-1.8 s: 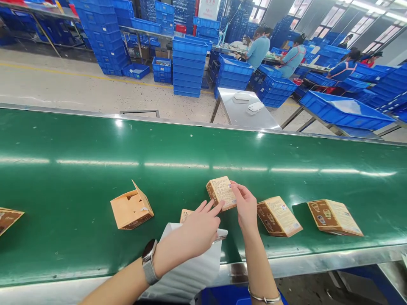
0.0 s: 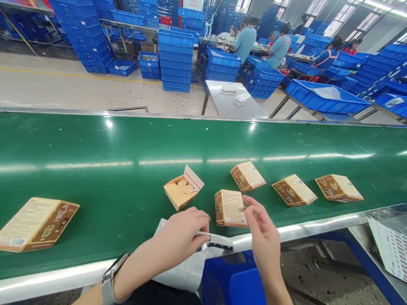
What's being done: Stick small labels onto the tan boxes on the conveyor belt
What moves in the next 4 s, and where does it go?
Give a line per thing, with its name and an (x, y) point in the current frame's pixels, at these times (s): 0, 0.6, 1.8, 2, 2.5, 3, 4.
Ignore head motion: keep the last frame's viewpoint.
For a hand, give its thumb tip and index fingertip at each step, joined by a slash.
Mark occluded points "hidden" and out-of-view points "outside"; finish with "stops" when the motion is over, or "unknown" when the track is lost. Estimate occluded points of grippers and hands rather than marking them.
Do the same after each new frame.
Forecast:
white label backing sheet: (194, 258) (181, 256) (87, 284) (82, 285) (0, 294) outside (13, 282)
tan box with open lid: (182, 190) (182, 190) (142, 218) (133, 224) (101, 255) (77, 266) (82, 253)
left hand: (209, 235)/(206, 241) (214, 241)/(215, 245) (111, 228)/(108, 240) (110, 223)/(103, 234) (72, 256)/(86, 247) (45, 282)/(60, 265) (57, 291)/(80, 237)
right hand: (245, 212)/(241, 209) (242, 202)/(242, 204) (144, 236)/(159, 199) (134, 243)/(150, 204) (107, 279)/(114, 227) (84, 290)/(104, 229) (76, 255)/(91, 234)

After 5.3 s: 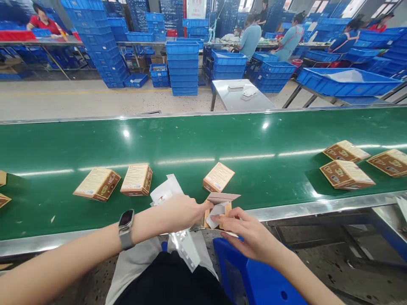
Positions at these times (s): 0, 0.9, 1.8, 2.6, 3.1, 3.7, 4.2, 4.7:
white label backing sheet: (176, 225) (168, 235) (164, 245) (149, 243) (141, 242) (141, 236) (131, 233) (106, 245)
tan box with open lid: (219, 212) (207, 215) (191, 215) (180, 221) (172, 220) (162, 217) (157, 218) (143, 226)
left hand: (199, 215)/(207, 211) (193, 220)/(194, 221) (188, 216)/(192, 209) (169, 242)/(178, 210) (160, 240)/(168, 213) (162, 221)/(169, 213) (154, 219)/(166, 211) (125, 249)/(148, 215)
right hand: (226, 231)/(216, 231) (215, 230)/(212, 230) (189, 211)/(195, 203) (185, 212)/(186, 207) (177, 210)/(181, 210) (160, 221)/(165, 215) (157, 222)/(163, 213) (152, 225)/(158, 211)

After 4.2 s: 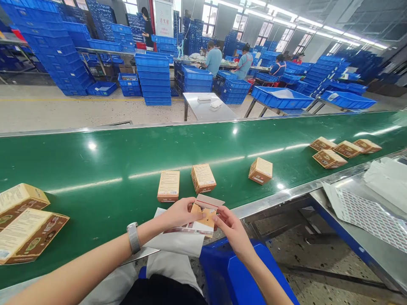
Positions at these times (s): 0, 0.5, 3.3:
white label backing sheet: (182, 236) (165, 252) hidden
tan box with open lid: (206, 214) (195, 224) hidden
left hand: (207, 215)/(207, 208) (188, 249)/(196, 213) unknown
right hand: (213, 215)/(210, 209) (206, 221)/(200, 209) unknown

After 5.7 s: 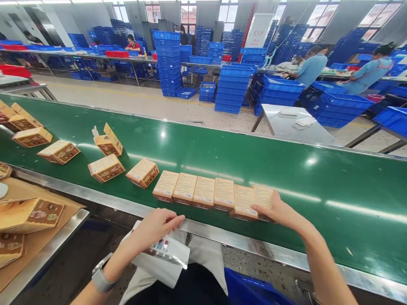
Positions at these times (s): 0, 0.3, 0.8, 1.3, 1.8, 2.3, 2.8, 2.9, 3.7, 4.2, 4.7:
white label backing sheet: (162, 256) (175, 243) (186, 224) (190, 213) (199, 209) (207, 223) (197, 230) (195, 228) (167, 202) (167, 221) (163, 219)
small shiny label: hidden hidden hidden (200, 205) (206, 200) (244, 181) (240, 183) hidden hidden hidden hidden
small shiny label: hidden hidden hidden hidden hidden hidden hidden hidden (178, 193) (216, 182) (216, 186)
left hand: (183, 216)/(170, 230) (185, 199)/(178, 216) (190, 216)/(193, 211) (195, 201)/(184, 210) (202, 199)/(189, 204) (213, 212)/(207, 213) (216, 216)/(215, 214) (216, 214)/(214, 212) (176, 193)/(172, 199) (188, 210)/(190, 210) (183, 211)/(184, 212)

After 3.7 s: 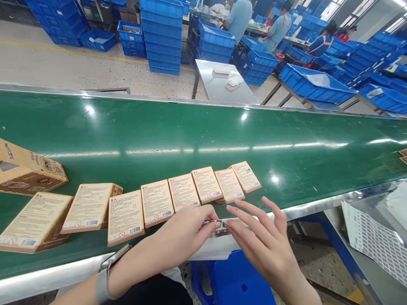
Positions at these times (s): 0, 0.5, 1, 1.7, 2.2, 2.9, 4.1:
white label backing sheet: (215, 243) (201, 252) (197, 253) (142, 276) (152, 266) (147, 284) outside
small shiny label: (223, 225) (236, 179) (231, 180) hidden hidden hidden hidden
small shiny label: hidden hidden hidden (162, 246) (206, 180) (204, 181) hidden
left hand: (216, 223)/(214, 232) (220, 224)/(218, 221) (218, 230)/(216, 228) (159, 244)/(159, 253) (164, 244)/(161, 245) (143, 270)/(145, 269) (58, 302)/outside
right hand: (234, 227)/(228, 229) (234, 176)/(236, 181) (228, 177)/(235, 177) (175, 253)/(158, 249) (205, 180)/(210, 185) (202, 178)/(209, 178) (173, 191)/(186, 195)

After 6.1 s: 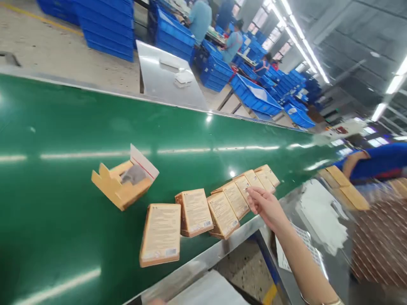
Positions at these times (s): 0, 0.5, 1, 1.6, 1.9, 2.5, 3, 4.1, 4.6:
white label backing sheet: hidden hidden outside (252, 280) (252, 270) (253, 293) outside outside outside
small shiny label: (247, 189) (244, 192) (245, 191) (256, 200) (256, 200) hidden hidden hidden hidden
small shiny label: hidden hidden hidden (250, 268) (236, 262) (232, 208) (232, 210) hidden hidden
small shiny label: hidden hidden hidden hidden hidden hidden hidden (203, 209) (202, 200)
right hand: (249, 189)/(248, 193) (247, 189)/(244, 193) (248, 192)/(248, 186) (265, 273)/(264, 283) (252, 257)/(253, 254) (237, 206)/(234, 210) (232, 211)/(230, 199) (204, 208)/(208, 212) (202, 201)/(209, 191)

